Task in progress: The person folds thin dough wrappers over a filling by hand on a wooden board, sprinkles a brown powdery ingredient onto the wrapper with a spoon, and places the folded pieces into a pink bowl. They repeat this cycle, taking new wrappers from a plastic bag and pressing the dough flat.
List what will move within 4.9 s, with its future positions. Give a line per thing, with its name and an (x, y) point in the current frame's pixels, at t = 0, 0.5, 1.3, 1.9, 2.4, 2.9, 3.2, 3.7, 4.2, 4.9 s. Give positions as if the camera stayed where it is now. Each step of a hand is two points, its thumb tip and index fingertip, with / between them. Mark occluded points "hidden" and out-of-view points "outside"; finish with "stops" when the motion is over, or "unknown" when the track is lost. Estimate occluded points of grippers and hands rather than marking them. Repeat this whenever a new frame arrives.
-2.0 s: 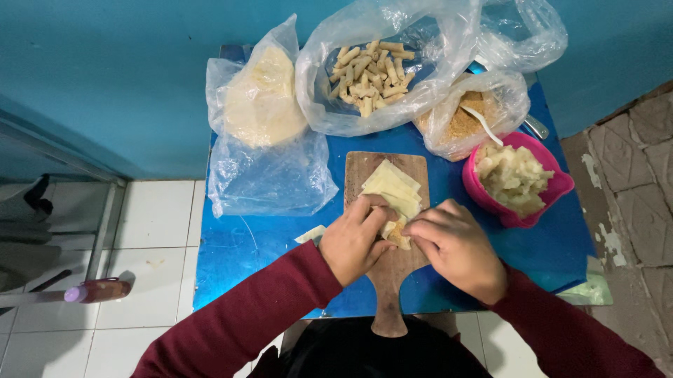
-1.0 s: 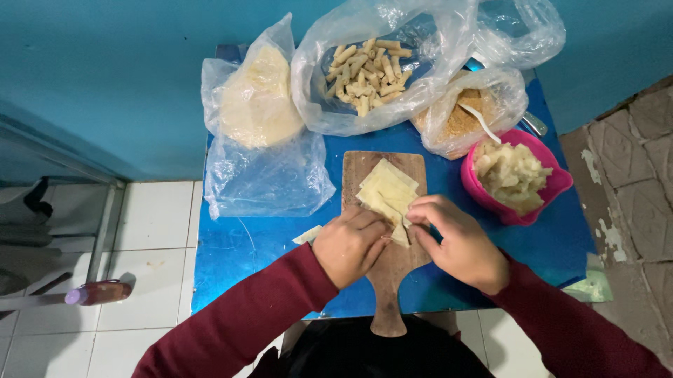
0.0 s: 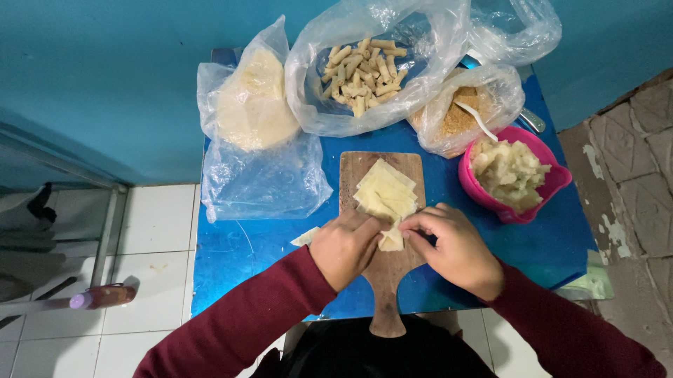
left hand: (381, 238)/(384, 225) (374, 245)/(384, 232) (374, 242)/(378, 233) (378, 239)/(381, 226) (379, 237)/(379, 228) (374, 245)/(384, 235) (391, 259)/(380, 234) (382, 230)/(378, 224) (381, 233)/(382, 224) (380, 222)/(378, 220)
right hand: (404, 236)/(404, 229) (403, 239)/(399, 230) (410, 247)/(402, 233) (397, 252)/(405, 237) (401, 240)/(405, 237) (396, 250)/(399, 234) (404, 246)/(400, 236) (398, 228)/(409, 221) (400, 227)/(398, 224) (398, 235)/(398, 218)

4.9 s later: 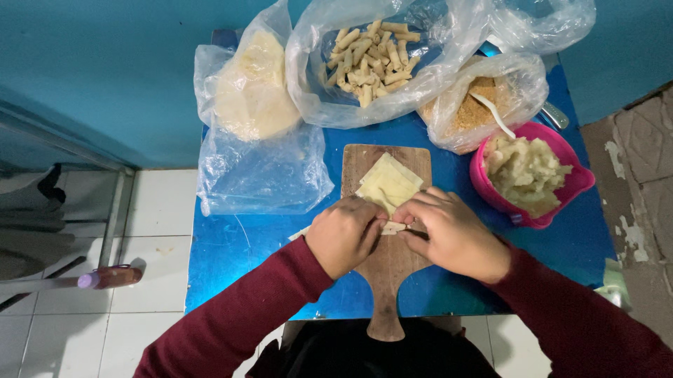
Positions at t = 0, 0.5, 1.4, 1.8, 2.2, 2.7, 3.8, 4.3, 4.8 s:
thin dough wrapper: (392, 227) (390, 225) (387, 224) (389, 219) (387, 210) (382, 204) hidden hidden hidden
left hand: (381, 223)/(380, 219) (380, 222)/(379, 218) (380, 220)/(377, 216) (380, 226)/(379, 216) (377, 215)/(375, 209) (375, 208)/(373, 203) (388, 103)/(394, 72) (363, 212)/(358, 204) (373, 213)/(364, 209)
right hand: (400, 237)/(401, 219) (403, 232)/(402, 219) (398, 231)/(397, 216) (394, 222)/(398, 212) (395, 212)/(397, 206) (398, 213)/(387, 203) (434, 171)/(440, 148) (493, 138)/(513, 107) (492, 77)/(492, 73)

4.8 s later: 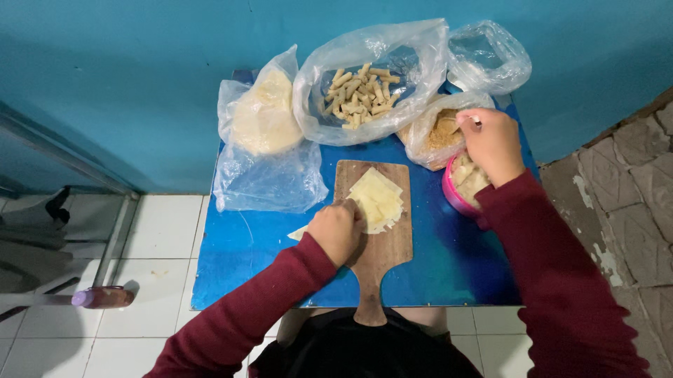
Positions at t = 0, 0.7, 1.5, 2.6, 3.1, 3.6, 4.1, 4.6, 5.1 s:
white plastic spoon: (463, 126) (472, 126) (433, 194) (432, 175) (433, 130) stops
thin dough wrapper: (371, 211) (393, 208) (377, 232) (374, 234) (377, 233) (379, 233) (377, 238) (372, 232) (372, 227)
left hand: (361, 221)/(353, 218) (394, 217)/(394, 194) (364, 238)/(361, 212) (360, 237)/(356, 211) (363, 232)/(361, 208) (369, 238)/(365, 213) (366, 245)/(372, 234) (375, 259)/(369, 233) (371, 227)/(363, 213)
right hand: (451, 105)/(452, 103) (485, 104)/(475, 104) (467, 188)/(451, 188) (454, 208)/(442, 197) (401, 222)/(401, 217) (395, 233)/(402, 226) (384, 236)/(383, 226) (383, 237)/(382, 230) (378, 228)/(386, 224)

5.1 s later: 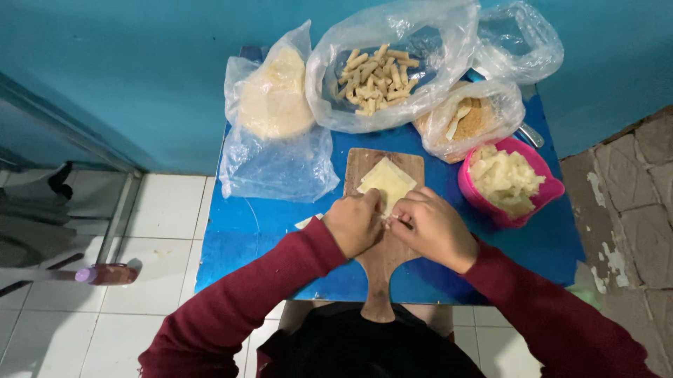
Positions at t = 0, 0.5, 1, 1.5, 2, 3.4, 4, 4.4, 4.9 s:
left hand: (383, 220)/(375, 205) (375, 234)/(374, 217) (375, 215)/(370, 208) (374, 227)/(373, 217) (372, 227)/(369, 214) (396, 128)/(379, 84) (366, 182)/(363, 169) (375, 185)/(374, 171) (372, 199)/(375, 178)
right hand: (391, 222)/(401, 218) (392, 224)/(387, 219) (388, 217)/(392, 210) (387, 221)/(389, 215) (387, 217)/(385, 213) (443, 157)/(443, 148) (453, 134)/(435, 130) (401, 99)/(399, 96) (343, 85)/(349, 74)

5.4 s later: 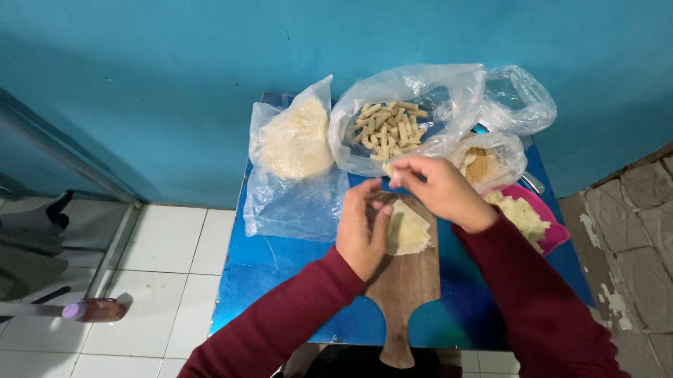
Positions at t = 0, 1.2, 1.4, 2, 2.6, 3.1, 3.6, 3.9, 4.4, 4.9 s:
white plastic spoon: (467, 163) (490, 158) (494, 158) (500, 162) (500, 166) (480, 176) (424, 227) (418, 230) (427, 227) (481, 185)
left hand: (387, 210)/(377, 182) (392, 180)/(391, 172) (401, 152)/(385, 116) (509, 241)/(501, 264) (521, 239)/(519, 255) (389, 235)/(378, 225) (383, 245)/(374, 239) (382, 245)/(374, 236) (389, 245)/(383, 239) (392, 244)/(391, 232)
right hand: (397, 175)/(390, 169) (460, 179)/(456, 172) (493, 156)/(493, 146) (498, 154)/(502, 145) (519, 143)/(508, 143) (523, 159)/(509, 164) (452, 215)/(442, 217) (440, 231)/(436, 228) (457, 215)/(449, 216) (479, 196)/(491, 173)

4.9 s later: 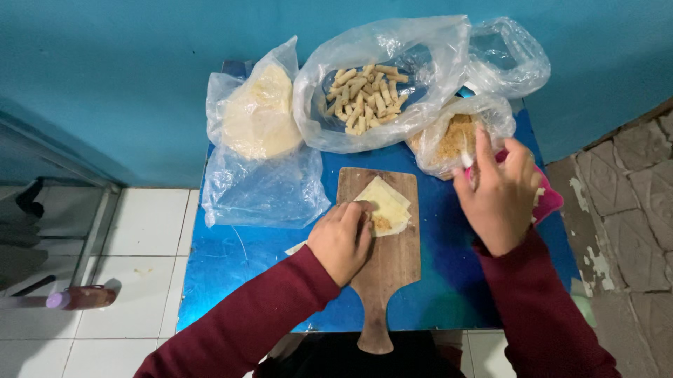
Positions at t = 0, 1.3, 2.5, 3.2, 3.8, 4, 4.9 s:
thin dough wrapper: (385, 211) (382, 211) (378, 211) (381, 200) stops
left hand: (369, 225)/(366, 212) (373, 226)/(376, 206) (368, 229)/(374, 217) (370, 214)/(366, 211) (369, 219)/(368, 212) (368, 214)/(369, 211) (366, 211)/(369, 211)
right hand: (462, 168)/(476, 141) (398, 222)/(404, 215) (395, 229)/(390, 221) (384, 216)/(392, 215) (382, 226)/(383, 214) (381, 216)/(381, 210) (374, 215)/(383, 210)

